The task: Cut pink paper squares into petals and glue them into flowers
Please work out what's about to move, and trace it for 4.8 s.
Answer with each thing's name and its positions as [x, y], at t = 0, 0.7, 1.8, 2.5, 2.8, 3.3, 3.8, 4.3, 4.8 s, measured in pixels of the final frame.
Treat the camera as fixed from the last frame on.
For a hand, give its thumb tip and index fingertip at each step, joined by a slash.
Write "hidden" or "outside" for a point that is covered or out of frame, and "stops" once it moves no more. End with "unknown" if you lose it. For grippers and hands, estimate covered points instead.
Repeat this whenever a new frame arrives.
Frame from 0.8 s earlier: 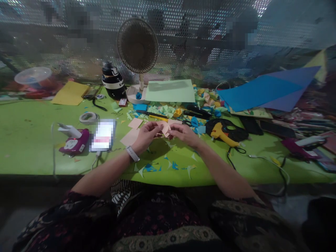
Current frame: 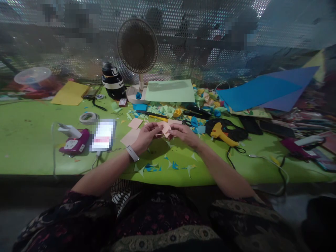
left hand: [165, 127]/[161, 128] [164, 126]/[161, 129] [168, 129]/[163, 134] [166, 129]/[162, 132] [166, 129]/[161, 133] [168, 130]/[163, 133] [169, 130]/[164, 136] [167, 129]/[165, 134] [164, 126]/[162, 131]
right hand: [168, 132]/[166, 133] [168, 133]/[164, 133] [168, 134]/[165, 134] [168, 135]/[165, 134] [168, 135]/[165, 135] [168, 135]/[165, 135] [168, 137]/[165, 137] [166, 135]/[164, 134] [167, 131]/[164, 122]

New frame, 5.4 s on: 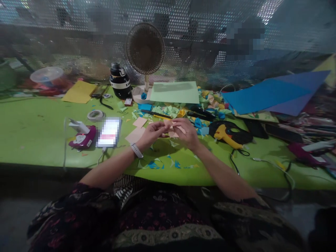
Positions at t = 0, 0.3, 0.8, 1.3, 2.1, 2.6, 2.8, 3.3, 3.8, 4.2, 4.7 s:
left hand: [170, 127]/[169, 129] [169, 127]/[169, 130] [171, 129]/[171, 132] [171, 130]/[170, 133] [170, 126]/[169, 135] [170, 127]/[164, 136] [170, 126]/[165, 136] [170, 126]/[164, 135] [172, 129]/[165, 137] [174, 133]/[169, 138] [175, 134]/[169, 139]

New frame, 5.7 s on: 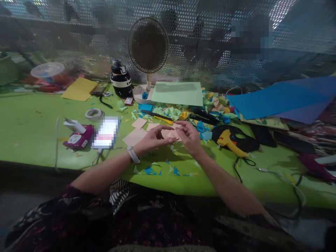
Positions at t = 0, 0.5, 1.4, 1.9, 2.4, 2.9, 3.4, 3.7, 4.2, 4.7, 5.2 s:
left hand: [175, 141]/[172, 132] [171, 135]/[172, 128] [170, 134]/[173, 128] [172, 139]/[174, 129] [168, 136]/[172, 130] [167, 131]/[170, 128] stops

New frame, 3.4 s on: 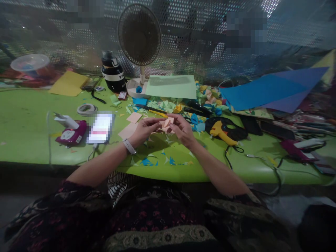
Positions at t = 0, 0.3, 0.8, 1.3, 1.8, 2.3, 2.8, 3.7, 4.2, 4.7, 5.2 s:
left hand: [163, 124]/[165, 121] [163, 124]/[165, 121] [163, 124]/[165, 121] [163, 125]/[165, 122] [163, 125]/[165, 122] [162, 124]/[163, 115] [164, 123]/[166, 123] [161, 121]/[162, 121] [158, 118]/[159, 118] [158, 117]/[159, 117] [161, 123]/[162, 116]
right hand: [169, 124]/[166, 116] [168, 124]/[165, 117] [169, 124]/[165, 116] [169, 125]/[165, 118] [169, 125]/[165, 119] [170, 125]/[166, 117] [168, 123]/[163, 122] [165, 128]/[158, 119] [169, 121]/[166, 111] [170, 118]/[171, 118] [166, 121]/[167, 121]

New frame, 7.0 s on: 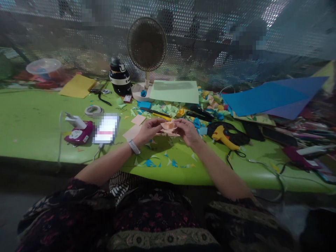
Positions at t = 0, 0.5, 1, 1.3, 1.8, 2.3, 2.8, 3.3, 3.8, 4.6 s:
left hand: [167, 125]/[166, 123] [165, 124]/[163, 121] [163, 125]/[165, 122] [161, 125]/[166, 123] [162, 127]/[169, 124] [161, 127]/[167, 125] [160, 127]/[166, 127] [160, 129]/[163, 131] [162, 130]/[162, 133] [163, 130]/[164, 131]
right hand: [175, 122]/[174, 123] [178, 120]/[176, 122] [172, 128]/[170, 122] [172, 127]/[168, 124] [170, 128]/[169, 127] [171, 128]/[166, 128] [171, 127]/[168, 125] [170, 131]/[166, 129] [171, 131]/[166, 130] [168, 130]/[164, 130]

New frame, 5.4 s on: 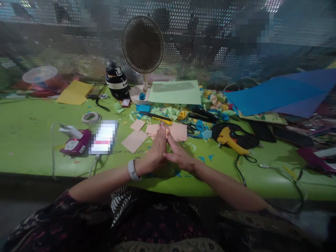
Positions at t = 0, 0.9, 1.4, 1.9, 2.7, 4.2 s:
left hand: [169, 153]/[166, 127] [169, 140]/[158, 115] [165, 132]/[160, 117] [163, 132]/[158, 117] [165, 133]/[164, 127] [168, 133]/[165, 134]
right hand: [162, 155]/[161, 129] [167, 132]/[164, 120] unknown

